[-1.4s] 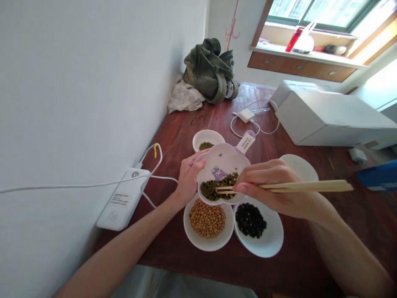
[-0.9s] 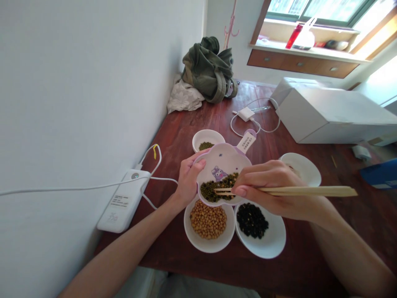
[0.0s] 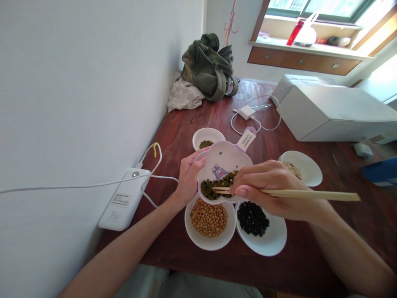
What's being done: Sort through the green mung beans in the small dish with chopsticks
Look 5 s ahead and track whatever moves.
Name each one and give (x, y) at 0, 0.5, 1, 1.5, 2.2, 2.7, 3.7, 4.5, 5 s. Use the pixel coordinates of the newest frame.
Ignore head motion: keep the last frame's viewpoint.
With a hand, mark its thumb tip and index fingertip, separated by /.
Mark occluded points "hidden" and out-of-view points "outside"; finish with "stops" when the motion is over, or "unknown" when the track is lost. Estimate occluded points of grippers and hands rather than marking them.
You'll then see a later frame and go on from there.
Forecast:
pair of wooden chopsticks: (278, 193) (298, 188) (302, 181) (298, 179) (289, 179) (289, 180) hidden hidden (296, 204)
right hand: (237, 191)/(237, 201) (255, 188)/(251, 202) (256, 185)/(267, 198) (248, 187)/(274, 197) (245, 183)/(252, 194) (246, 183)/(255, 195) unknown

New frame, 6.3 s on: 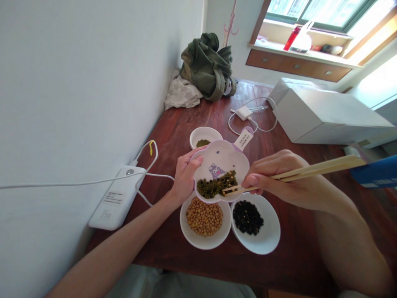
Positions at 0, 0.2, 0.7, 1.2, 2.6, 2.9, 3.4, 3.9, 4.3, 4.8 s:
pair of wooden chopsticks: (285, 176) (283, 176) (284, 174) hidden (248, 232) (216, 228) (210, 238) (295, 209) (290, 208) (302, 198)

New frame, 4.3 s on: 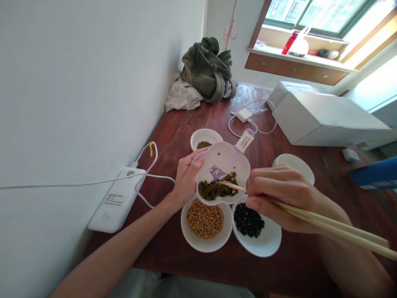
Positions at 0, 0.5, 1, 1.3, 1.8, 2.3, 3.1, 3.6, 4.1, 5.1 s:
pair of wooden chopsticks: (292, 210) (304, 200) (304, 196) (304, 196) (307, 197) (304, 198) (303, 197) (296, 197) (296, 198) (298, 201)
right hand: (247, 203)/(255, 209) (274, 199)/(269, 204) (260, 185)/(265, 195) (258, 182)/(269, 195) (257, 184)/(267, 195) (257, 183)/(265, 193) (258, 185)/(267, 197) (254, 183)/(262, 195) (252, 187)/(261, 196) (253, 191)/(261, 200)

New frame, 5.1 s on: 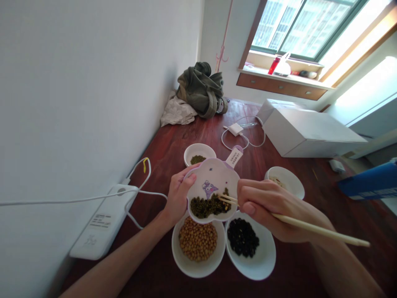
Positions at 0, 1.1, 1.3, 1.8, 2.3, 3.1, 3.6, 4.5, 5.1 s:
pair of wooden chopsticks: (283, 219) (302, 219) (259, 211) (242, 205) (241, 204) (237, 206) (234, 208) (228, 212) (236, 218)
right hand: (242, 209)/(250, 218) (279, 213)/(282, 226) (239, 202)/(238, 208) (229, 201)/(224, 201) (231, 198)/(225, 201) (224, 198)/(220, 200) (221, 198)/(216, 199) (216, 203)/(209, 200) (221, 208)/(213, 206)

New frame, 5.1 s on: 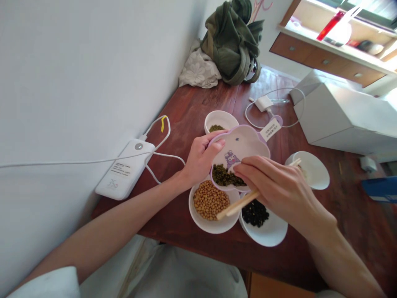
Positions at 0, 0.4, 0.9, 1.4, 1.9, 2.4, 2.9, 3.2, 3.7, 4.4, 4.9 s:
pair of wooden chopsticks: (261, 190) (277, 206) (254, 186) (257, 188) (255, 182) (254, 187) (262, 175) (260, 173) (262, 171) (260, 197) (335, 219)
left hand: (227, 142)/(236, 135) (227, 142)/(235, 136) (227, 142)/(235, 135) (227, 142)/(235, 134) (227, 142)/(235, 134) (229, 143)/(236, 134) (228, 143)/(236, 135) (229, 143)/(235, 135) (231, 143)/(235, 144) (226, 137)/(227, 148) (231, 139)/(230, 149)
right hand: (245, 178)/(236, 174) (251, 187)/(239, 183) (238, 175)/(235, 176) (240, 175)/(236, 175) (238, 171)/(237, 172) (238, 175)/(234, 175) (240, 165)/(244, 168) (242, 162)/(240, 161) (246, 158)/(244, 158) (251, 178)/(245, 181) (283, 196)/(279, 190)

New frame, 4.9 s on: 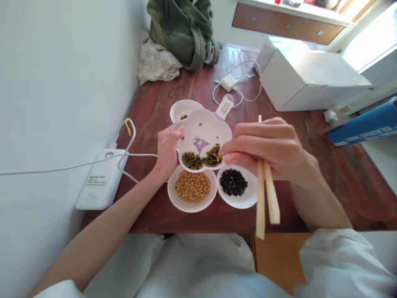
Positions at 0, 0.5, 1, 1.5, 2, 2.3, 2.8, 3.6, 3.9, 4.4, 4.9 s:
pair of wooden chopsticks: (264, 170) (311, 131) (283, 130) (275, 129) (280, 128) (277, 128) (270, 130) (277, 127) (274, 130) (270, 133) (271, 132)
left hand: (186, 126)/(189, 136) (185, 127)/(194, 128) (185, 126)/(195, 127) (185, 126)/(195, 128) (185, 127)/(195, 127) (186, 126)/(195, 129) (184, 127)/(195, 126) stops

